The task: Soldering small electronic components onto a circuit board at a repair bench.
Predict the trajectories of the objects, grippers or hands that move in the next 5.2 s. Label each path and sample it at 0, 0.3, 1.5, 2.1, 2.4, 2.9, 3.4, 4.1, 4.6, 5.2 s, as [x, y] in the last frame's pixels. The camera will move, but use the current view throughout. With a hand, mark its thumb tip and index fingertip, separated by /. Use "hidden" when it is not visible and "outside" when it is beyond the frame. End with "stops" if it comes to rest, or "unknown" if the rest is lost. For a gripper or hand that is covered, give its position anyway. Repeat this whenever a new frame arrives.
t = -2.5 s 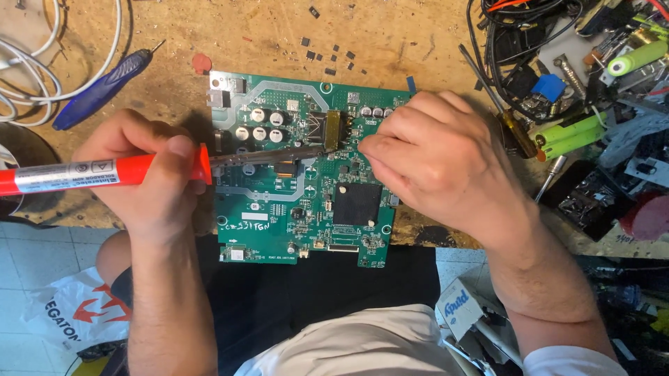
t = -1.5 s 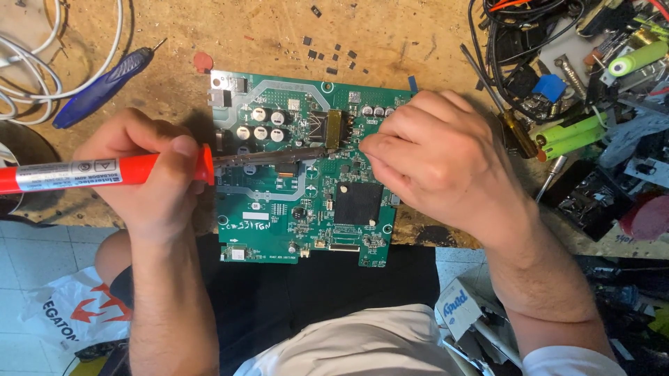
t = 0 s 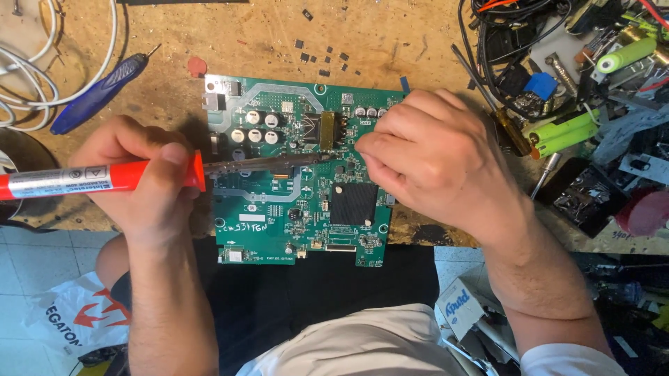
red-handled soldering iron: [141, 175] [127, 175] [125, 163] [123, 163] [122, 164] [106, 166] [108, 164] [122, 162] [116, 181] [149, 185]
coiled piece of solder wire: [352, 148] [359, 144] [319, 67] [317, 69] [316, 69] [317, 69] [317, 68] [317, 65] [409, 113] [395, 165]
left hand: [179, 143]/[164, 160] [157, 143]/[144, 164] [147, 119]/[137, 149] [145, 121]/[138, 147] [145, 121]/[137, 147] [121, 130]/[115, 153] [126, 125]/[124, 152] [144, 118]/[139, 146] [146, 155]/[138, 173] [183, 153]/[167, 170]
right hand: [364, 139]/[368, 151] [370, 133]/[371, 146] [325, 55]/[328, 61] [323, 54]/[326, 66] [323, 58]/[328, 66] [327, 54]/[328, 65] [324, 56]/[329, 64] [323, 54]/[328, 60] [373, 79]/[373, 91] [369, 138]/[372, 151]

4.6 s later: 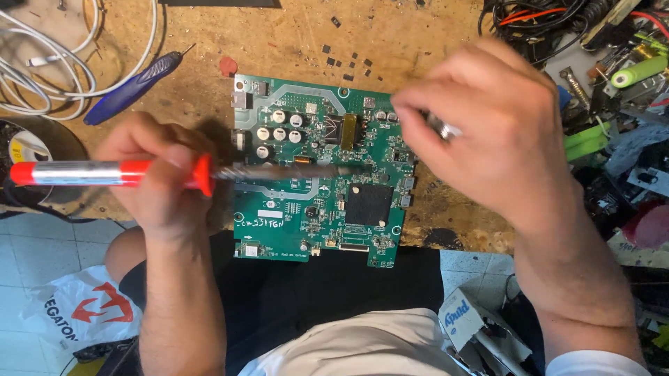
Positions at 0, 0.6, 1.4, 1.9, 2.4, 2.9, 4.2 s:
red-handled soldering iron: [149, 173] [179, 179] stops
coiled piece of solder wire: [431, 120] [413, 169] [374, 152] [372, 152] [370, 152] [376, 154] [368, 155]
left hand: [178, 150]/[169, 166] [213, 149]/[196, 165] [219, 146]/[199, 170] [217, 145]/[198, 169] [218, 146]/[200, 167] stops
right hand: [397, 86]/[397, 98] [390, 142]/[393, 155] [388, 138]/[391, 158] [381, 143]/[386, 155] [380, 144]/[385, 155] [389, 142]/[390, 157] [380, 150]/[381, 156]

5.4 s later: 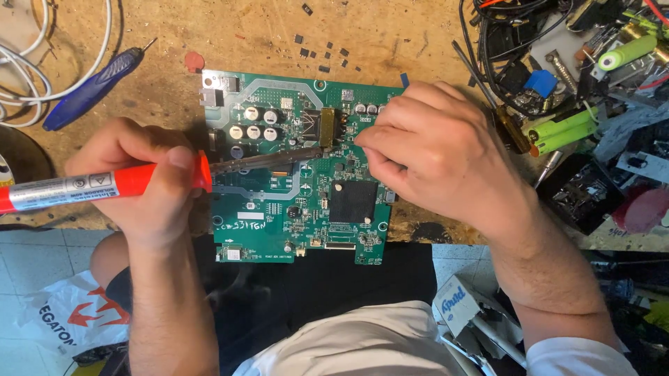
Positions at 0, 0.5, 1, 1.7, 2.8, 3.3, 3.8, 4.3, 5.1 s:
red-handled soldering iron: [146, 180] [141, 180] [144, 181] [140, 181] [111, 143] [111, 146] [110, 147] [114, 142] [130, 197]
coiled piece of solder wire: [352, 143] [353, 142] [354, 144] [353, 143] [338, 76] [317, 69] [313, 69] [316, 67] [395, 158]
left hand: [185, 145]/[167, 163] [182, 147]/[164, 166] [183, 146]/[162, 169] [180, 148]/[162, 166] [129, 105]/[124, 136] [129, 106]/[124, 138] [129, 108]/[122, 142] [88, 120]/[93, 149] [156, 169]/[141, 189]
right hand: [368, 130]/[370, 146] [370, 129]/[369, 145] [369, 130]/[370, 146] [368, 132]/[370, 146] [341, 62]/[340, 69] [325, 60]/[328, 66] [323, 58]/[323, 64] [325, 57]/[326, 63] [365, 142]/[362, 141]

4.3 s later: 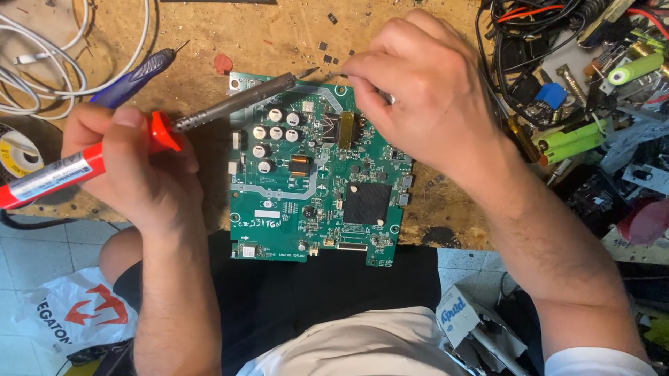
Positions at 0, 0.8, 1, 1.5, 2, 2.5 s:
red-handled soldering iron: [148, 137] [159, 190] [171, 189] [180, 185] stops
coiled piece of solder wire: [342, 74] [415, 162] [409, 166] [405, 163] [376, 157] [374, 157]
left hand: [128, 115]/[128, 143] [185, 165]/[169, 183] [196, 158]/[184, 178] [210, 152]/[198, 170] stops
right hand: [351, 65]/[351, 71] [386, 146]/[384, 145] [385, 155]/[391, 160] [387, 147]/[392, 156] [380, 145]/[390, 159] [378, 148]/[387, 156]

